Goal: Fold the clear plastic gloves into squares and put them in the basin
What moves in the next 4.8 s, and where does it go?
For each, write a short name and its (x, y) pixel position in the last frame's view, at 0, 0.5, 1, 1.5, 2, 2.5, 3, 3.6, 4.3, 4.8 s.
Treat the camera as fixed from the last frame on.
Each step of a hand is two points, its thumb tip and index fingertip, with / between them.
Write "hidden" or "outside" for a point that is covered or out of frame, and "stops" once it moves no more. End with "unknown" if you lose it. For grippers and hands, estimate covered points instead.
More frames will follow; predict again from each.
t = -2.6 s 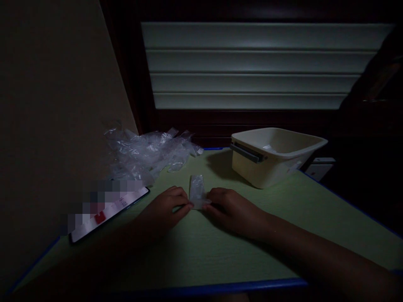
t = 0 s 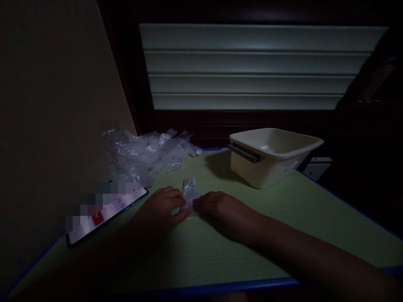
folded clear plastic glove: (190, 198) (189, 197) (189, 194) (192, 196) (196, 199) (192, 209) (192, 210) (192, 207) (194, 203) (196, 208)
left hand: (188, 209)/(187, 211) (177, 209)/(188, 206) (181, 203)/(186, 206) (187, 207)/(191, 206) (190, 202)/(189, 212) (188, 203)/(182, 211) (186, 208)/(180, 211) (189, 204)/(184, 197) (192, 198)/(189, 204) unknown
right hand: (202, 213)/(189, 215) (200, 206)/(194, 209) (202, 210)/(192, 203) (201, 203)/(197, 207) (200, 201)/(200, 203) (198, 205)/(195, 204) (199, 207)/(193, 206) (199, 209)/(193, 197) (198, 199)/(203, 199) (200, 198)/(200, 202)

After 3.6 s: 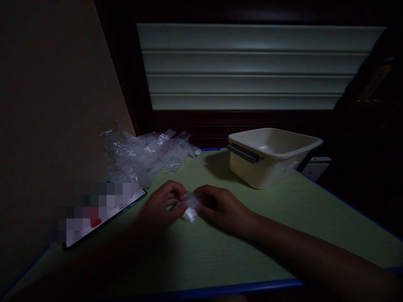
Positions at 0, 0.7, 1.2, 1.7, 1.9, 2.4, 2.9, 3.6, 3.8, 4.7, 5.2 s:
folded clear plastic glove: (190, 208) (193, 204) (194, 209) (193, 203) (195, 201) (195, 200) (196, 198) (227, 154) (254, 135) (244, 146) hidden
left hand: (188, 205)/(183, 198) (191, 199)/(188, 205) unknown
right hand: (198, 210)/(192, 198) (196, 200)/(202, 199) (198, 199)/(198, 203) (196, 205)/(200, 201) (198, 200)/(203, 201) (200, 195)/(203, 199) (200, 193)/(202, 196) (243, 159)/(233, 153) (268, 139)/(260, 137) (242, 145)/(242, 146) (240, 158)/(238, 158)

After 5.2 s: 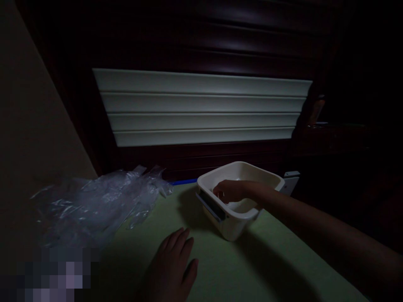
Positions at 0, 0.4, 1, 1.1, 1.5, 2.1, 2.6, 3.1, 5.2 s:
loose clear plastic glove: hidden hidden hidden hidden (122, 213) (132, 200) (163, 247) (152, 290) outside
left hand: (192, 260)/(196, 242) (195, 259)/(196, 241) (138, 276)/(143, 255) (140, 274)/(145, 255) (140, 277)/(146, 261) (141, 276)/(146, 263) (139, 267)/(146, 251) (142, 285)/(156, 264) (142, 269)/(145, 250)
right hand: (215, 201)/(213, 199) (211, 176)/(206, 175) (161, 215)/(158, 210) (154, 215)/(150, 209) (125, 220)/(120, 219) (145, 184)/(145, 187) (187, 235)/(189, 245) (182, 249)/(179, 259) (169, 265)/(172, 263)

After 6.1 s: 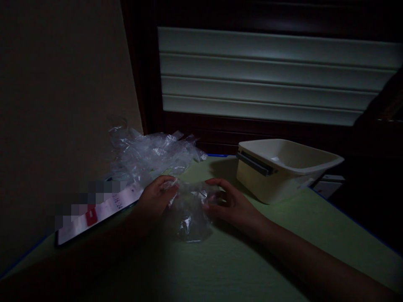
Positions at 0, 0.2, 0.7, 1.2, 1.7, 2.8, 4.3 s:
loose clear plastic glove: (192, 211) (195, 216) (199, 224) (211, 242) (197, 219) (193, 205) (201, 216)
right hand: (203, 206)/(205, 186) (206, 205)/(206, 188) (218, 182)/(218, 187) (217, 181)/(216, 188) (212, 193)/(213, 185) (208, 207)/(198, 195) (212, 213)/(209, 219)

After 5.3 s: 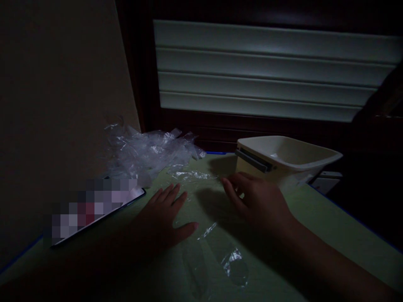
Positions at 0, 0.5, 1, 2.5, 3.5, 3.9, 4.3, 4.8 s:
loose clear plastic glove: (205, 215) (203, 216) (201, 212) (199, 217) (197, 217) (197, 218) (204, 220) (206, 224)
left hand: (193, 225)/(187, 196) (191, 224)/(184, 194) (188, 218)/(181, 190) (186, 223)/(185, 233) (192, 237)/(188, 242) (189, 236)/(180, 243) (189, 233)/(190, 239) (190, 239)/(190, 243)
right hand: (224, 184)/(227, 194) (205, 211)/(202, 191) (213, 200)/(214, 184) (206, 217)/(201, 217) (202, 222)/(200, 226) (207, 219)/(202, 224) (211, 215)/(207, 219) (208, 232)/(198, 232)

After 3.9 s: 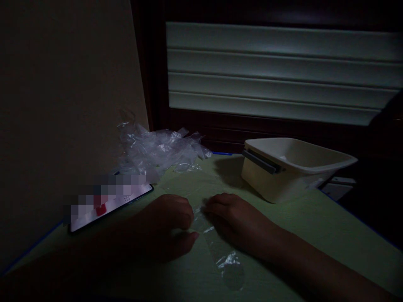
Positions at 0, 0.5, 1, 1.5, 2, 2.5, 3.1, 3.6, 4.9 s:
loose clear plastic glove: (203, 216) (209, 218) (211, 222) (212, 223) (212, 223) (211, 219) stops
left hand: (194, 232)/(186, 238) (194, 229)/(195, 236) (195, 235)/(195, 239) (196, 237)/(190, 244) (190, 243)/(199, 240) (198, 236)/(194, 240) (197, 236)/(190, 244) stops
right hand: (213, 217)/(207, 221) (217, 214)/(212, 217) (213, 229)/(204, 229) (214, 247)/(209, 250) (216, 235)/(212, 240) (217, 237)/(213, 240) (211, 222)/(212, 232) (212, 216)/(213, 222) (216, 213)/(210, 219)

